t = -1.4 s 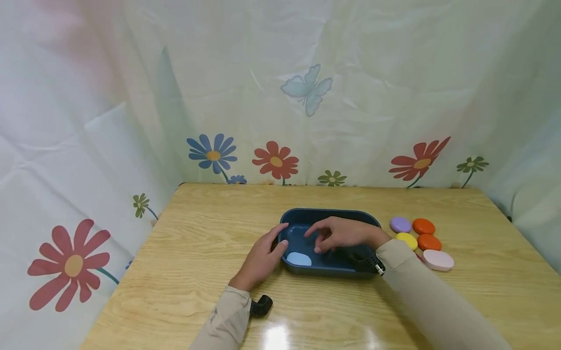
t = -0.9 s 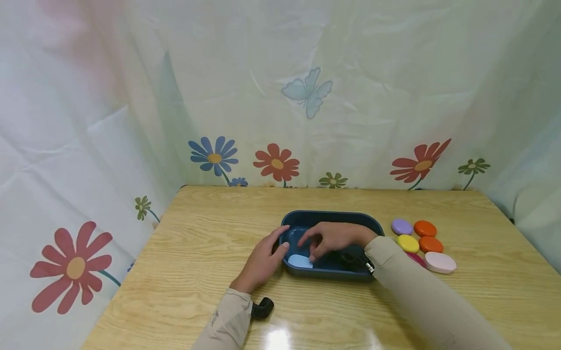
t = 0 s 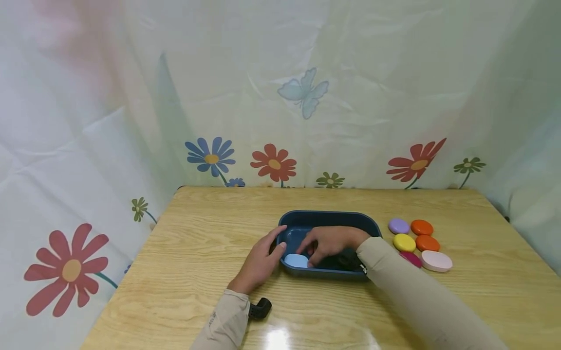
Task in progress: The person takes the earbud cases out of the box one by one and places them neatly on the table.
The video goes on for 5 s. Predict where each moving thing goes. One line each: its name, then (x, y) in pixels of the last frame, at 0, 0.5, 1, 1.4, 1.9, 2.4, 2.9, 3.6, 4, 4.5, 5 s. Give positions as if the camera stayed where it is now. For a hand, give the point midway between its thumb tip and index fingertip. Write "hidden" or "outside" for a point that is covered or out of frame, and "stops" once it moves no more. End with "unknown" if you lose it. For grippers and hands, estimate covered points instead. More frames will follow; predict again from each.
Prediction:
light blue oval earbud case: (296, 261) (295, 260) (296, 253) (306, 245) (315, 239) (334, 222) (349, 223) (381, 233) (391, 237) (401, 248) (407, 255)
right hand: (314, 261) (310, 261) (311, 254) (319, 247) (330, 239) (347, 223) (363, 222) (398, 232) (408, 235) (417, 246) (425, 253)

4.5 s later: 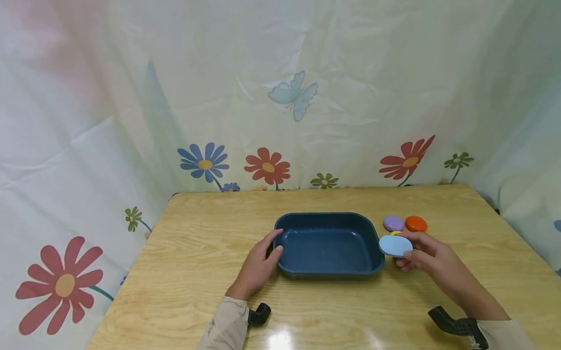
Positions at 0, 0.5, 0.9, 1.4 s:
light blue oval earbud case: (395, 246) (402, 252) (407, 258) (412, 265)
right hand: (411, 243) (419, 249) (425, 254) (428, 262)

